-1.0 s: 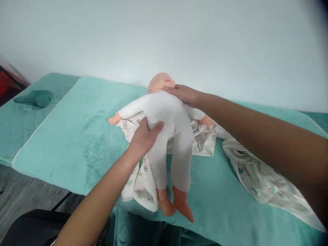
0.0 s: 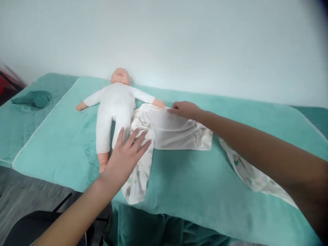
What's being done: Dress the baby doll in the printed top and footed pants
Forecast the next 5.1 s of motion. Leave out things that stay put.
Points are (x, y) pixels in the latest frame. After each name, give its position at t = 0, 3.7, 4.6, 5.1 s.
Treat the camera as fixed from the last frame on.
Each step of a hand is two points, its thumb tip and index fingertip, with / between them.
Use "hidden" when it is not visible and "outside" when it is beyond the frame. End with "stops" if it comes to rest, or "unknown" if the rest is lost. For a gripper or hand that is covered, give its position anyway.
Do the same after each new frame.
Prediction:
cream floral baby garment: (156, 133) outside stops
white baby top with teal print: (254, 174) (288, 170) outside hidden
white footed pants with teal print: (243, 167) (269, 178) outside outside
left hand: (132, 151)/(155, 140) outside (203, 142)/(206, 140) (223, 151)/(205, 126)
right hand: (168, 110)/(174, 112) (284, 165)/(287, 153) outside unknown

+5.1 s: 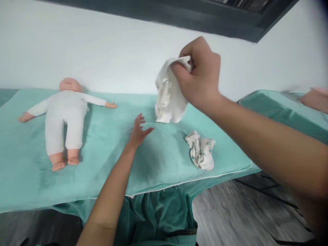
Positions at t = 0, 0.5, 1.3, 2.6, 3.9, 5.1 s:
white baby top with teal print: (170, 91) (151, 119) (131, 165) (139, 150) (134, 133) (133, 133)
left hand: (153, 128)/(142, 115) (136, 123)/(137, 121) (136, 129)/(128, 133) (101, 127)/(97, 127) (124, 124)/(123, 119) (124, 125)/(122, 121)
right hand: (176, 61)/(177, 61) (168, 97)/(164, 99) (134, 131)/(132, 120) (167, 122)/(165, 121) (138, 122)/(140, 113) (136, 121)/(137, 115)

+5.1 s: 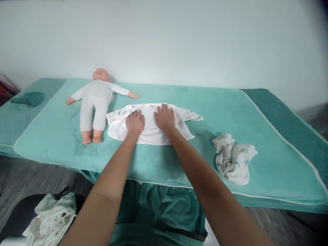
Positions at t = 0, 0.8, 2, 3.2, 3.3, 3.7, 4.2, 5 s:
left hand: (143, 116)/(141, 111) (142, 115)/(141, 111) (141, 116)/(141, 112) (141, 116)/(142, 112) (141, 116)/(142, 112) (141, 116)/(142, 113) (141, 117)/(141, 110) (144, 128)/(146, 125)
right hand: (156, 113)/(158, 107) (196, 115)/(197, 113) (197, 113)/(201, 104) (189, 112)/(189, 109) (191, 110)/(190, 107) (147, 116)/(149, 110) (148, 110)/(151, 103) (153, 146)/(154, 133)

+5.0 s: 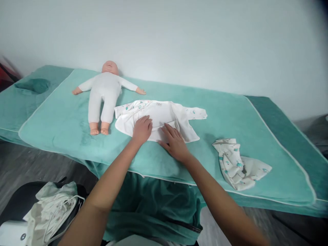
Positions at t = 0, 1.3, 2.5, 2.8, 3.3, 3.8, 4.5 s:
left hand: (151, 123)/(152, 121) (147, 137)/(148, 139) (147, 138)/(148, 139) (146, 137)/(148, 138) (146, 136)/(147, 137) (145, 136)/(147, 137) (142, 134)/(145, 134)
right hand: (159, 141)/(160, 129) (144, 118)/(144, 112) (139, 119)/(142, 111) (143, 121)/(145, 114) (160, 116)/(165, 109) (159, 120)/(164, 112) (158, 122)/(162, 114)

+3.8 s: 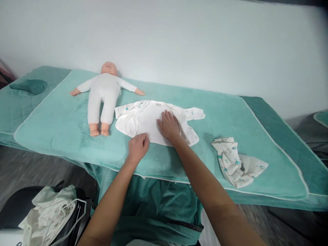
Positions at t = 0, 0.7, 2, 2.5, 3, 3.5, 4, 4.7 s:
baby doll with white cloth body: (105, 91) (105, 91) (105, 90) (154, 110) (162, 119) (163, 123) (163, 122) (163, 125)
white baby top with teal print: (157, 122) (157, 122) (167, 129) (167, 129) (167, 129) (167, 129) (145, 127) (142, 126)
left hand: (146, 137)/(147, 137) (143, 134)/(145, 135) (93, 93)/(97, 87) (146, 117)/(137, 102) (156, 123)/(148, 111) (147, 121)/(148, 118) (139, 114)/(140, 110) (126, 104)/(126, 105)

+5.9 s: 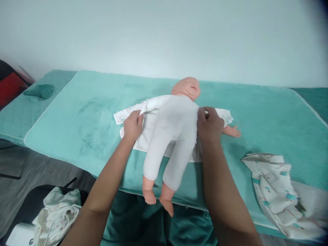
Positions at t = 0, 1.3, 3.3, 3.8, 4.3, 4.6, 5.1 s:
baby doll with white cloth body: (174, 126) (167, 128) (157, 124) (155, 122) (159, 126) stops
white baby top with teal print: (149, 131) (162, 130) (176, 134) (184, 130) (174, 121) (168, 122) (159, 122)
left hand: (142, 114)/(143, 114) (176, 118)/(178, 121) (184, 108)/(190, 107) (185, 107)/(192, 98) (170, 89)/(173, 90) (153, 106)/(158, 102) (128, 119)/(131, 110)
right hand: (201, 108)/(198, 110) (181, 116)/(184, 103) (195, 116)/(203, 119) (219, 109)/(211, 108) (195, 141)/(181, 126) (205, 128)/(195, 125) (184, 125)/(180, 124)

